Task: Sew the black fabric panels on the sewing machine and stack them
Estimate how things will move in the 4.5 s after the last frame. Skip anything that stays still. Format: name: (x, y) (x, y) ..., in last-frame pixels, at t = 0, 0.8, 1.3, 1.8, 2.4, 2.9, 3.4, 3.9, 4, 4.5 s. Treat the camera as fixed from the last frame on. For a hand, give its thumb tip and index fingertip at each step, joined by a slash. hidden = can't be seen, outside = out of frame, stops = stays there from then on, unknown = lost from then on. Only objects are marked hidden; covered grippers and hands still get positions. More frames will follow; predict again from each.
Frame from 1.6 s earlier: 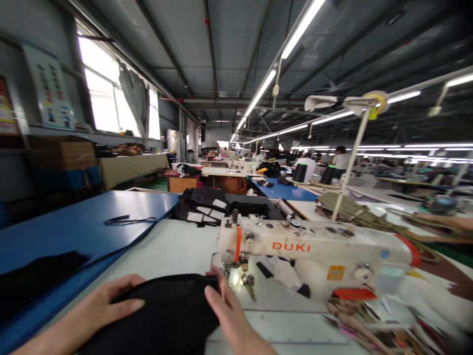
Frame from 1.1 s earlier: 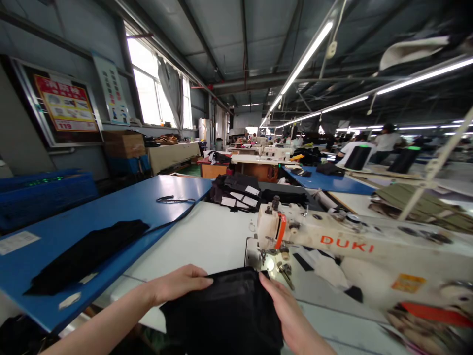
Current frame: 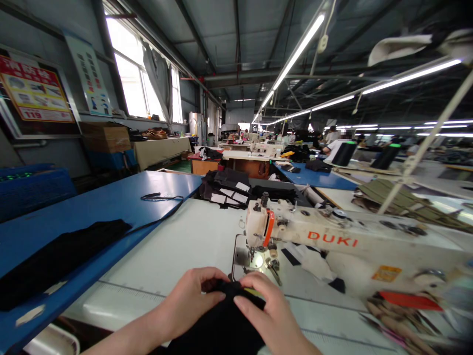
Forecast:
black fabric panel: (218, 325) (178, 251) (195, 263) (195, 263) (189, 263) (209, 252) (219, 253) stops
small grey fabric patch: hidden hidden (303, 253) (307, 256) (252, 271) (247, 272) (256, 274) stops
left hand: (221, 296)/(230, 287) (193, 258)/(211, 253) (207, 287)/(225, 280) (210, 285)/(225, 280) (212, 271)/(220, 265) (223, 269)/(235, 263) (239, 274)/(246, 271) stops
right hand: (242, 292)/(240, 289) (287, 264)/(281, 262) (305, 261)/(303, 268) (317, 257)/(315, 260) (256, 280)/(247, 279) (268, 284)/(250, 274) (261, 288)/(250, 284) stops

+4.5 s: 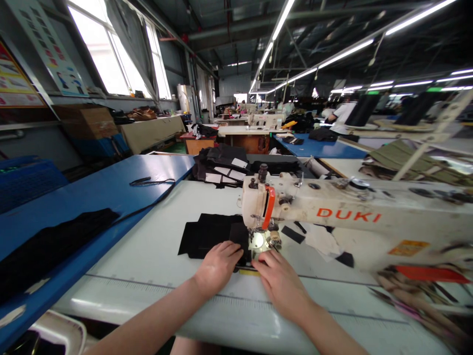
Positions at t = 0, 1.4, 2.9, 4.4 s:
black fabric panel: (214, 237) (212, 237) (219, 227) (218, 222)
small grey fabric patch: (256, 256) (255, 250) (259, 237) (259, 238)
left hand: (236, 257)/(244, 252) (239, 262)/(246, 257) (242, 249)/(248, 245) (240, 241)/(249, 237)
right hand: (261, 271)/(251, 267) (263, 268)/(249, 257) (263, 251)/(254, 249) (265, 251)/(255, 248)

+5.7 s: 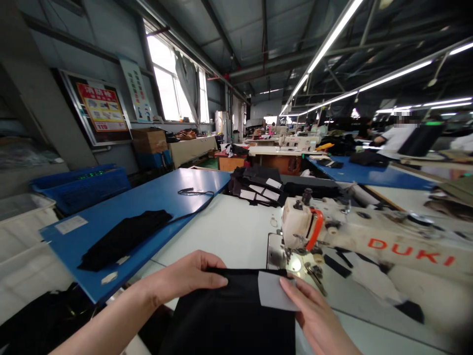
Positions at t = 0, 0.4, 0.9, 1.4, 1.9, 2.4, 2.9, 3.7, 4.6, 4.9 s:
black fabric panel: (233, 316) (234, 311) (216, 312) (241, 295) (239, 286) (242, 285) (241, 284) (244, 286) (247, 284) (248, 285)
small grey fabric patch: hidden hidden hidden hidden (372, 273) (371, 275) (371, 276) (303, 283) (299, 279) (299, 279)
left hand: (225, 280)/(227, 282) (210, 293)/(219, 276) (237, 279)/(237, 278) (269, 270)/(267, 269) (271, 269)/(267, 269) (273, 266)/(269, 266) (272, 264)/(269, 265) (272, 262)/(267, 259) (279, 267)/(281, 264) (278, 268)/(280, 264)
right hand: (285, 279)/(278, 280) (283, 284)/(278, 281) (255, 297)/(247, 275) (281, 273)/(273, 272) (355, 279)/(345, 269) (394, 294)/(386, 297) (392, 282)/(384, 277) (313, 295)/(303, 297) (309, 296)/(291, 289) (308, 295)/(292, 290)

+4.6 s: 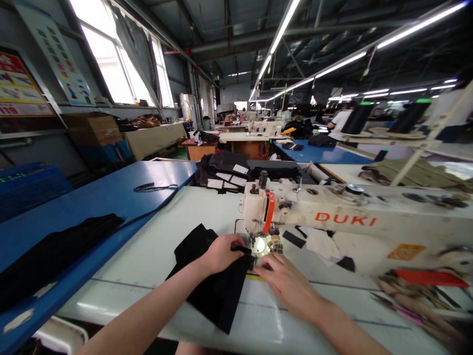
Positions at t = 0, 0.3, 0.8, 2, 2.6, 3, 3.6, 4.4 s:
black fabric panel: (210, 278) (211, 279) (210, 277) (209, 278) (213, 266) (214, 264) (214, 263) (216, 254)
small grey fabric patch: (259, 262) (259, 262) (259, 261) (256, 253) (261, 242) stops
left hand: (242, 254)/(244, 249) (242, 254)/(244, 250) (240, 254)/(243, 249) (244, 274)/(254, 259) (248, 260)/(256, 248) (247, 260)/(256, 248) (247, 259)/(256, 248) (248, 250)/(254, 241)
right hand: (268, 276)/(253, 272) (268, 274)/(254, 273) (267, 275)/(255, 273) (261, 265)/(253, 263) (262, 254)/(255, 252) (263, 255)/(257, 253) (263, 258)/(256, 257) (266, 256)/(258, 253)

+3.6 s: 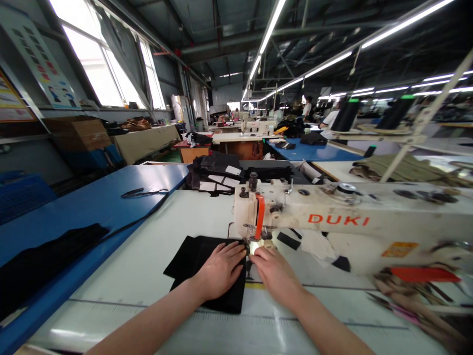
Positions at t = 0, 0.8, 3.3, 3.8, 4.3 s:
black fabric panel: (207, 271) (209, 261) (216, 169) stops
black fabric panel: (41, 260) (41, 260) outside outside outside
small grey fabric patch: (256, 248) (254, 248) (233, 170) stops
left hand: (241, 266)/(250, 253) (241, 256)/(248, 245) (75, 259)/(72, 248) outside (69, 286)/(88, 288)

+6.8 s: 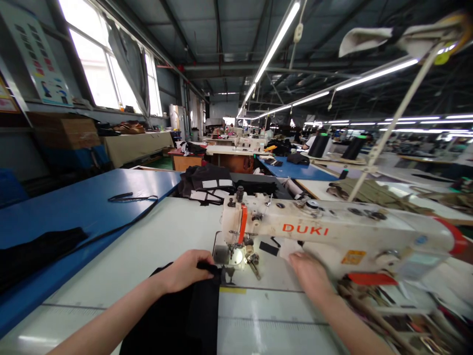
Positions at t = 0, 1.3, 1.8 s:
black fabric panel: (177, 316) (171, 318) (180, 302)
small grey fabric patch: (290, 250) (217, 274) (226, 273)
left hand: (213, 276)/(213, 272) (207, 272)/(212, 266) (212, 269)/(222, 266)
right hand: (297, 262)/(292, 268) (238, 284)/(222, 281) (235, 291)/(222, 286)

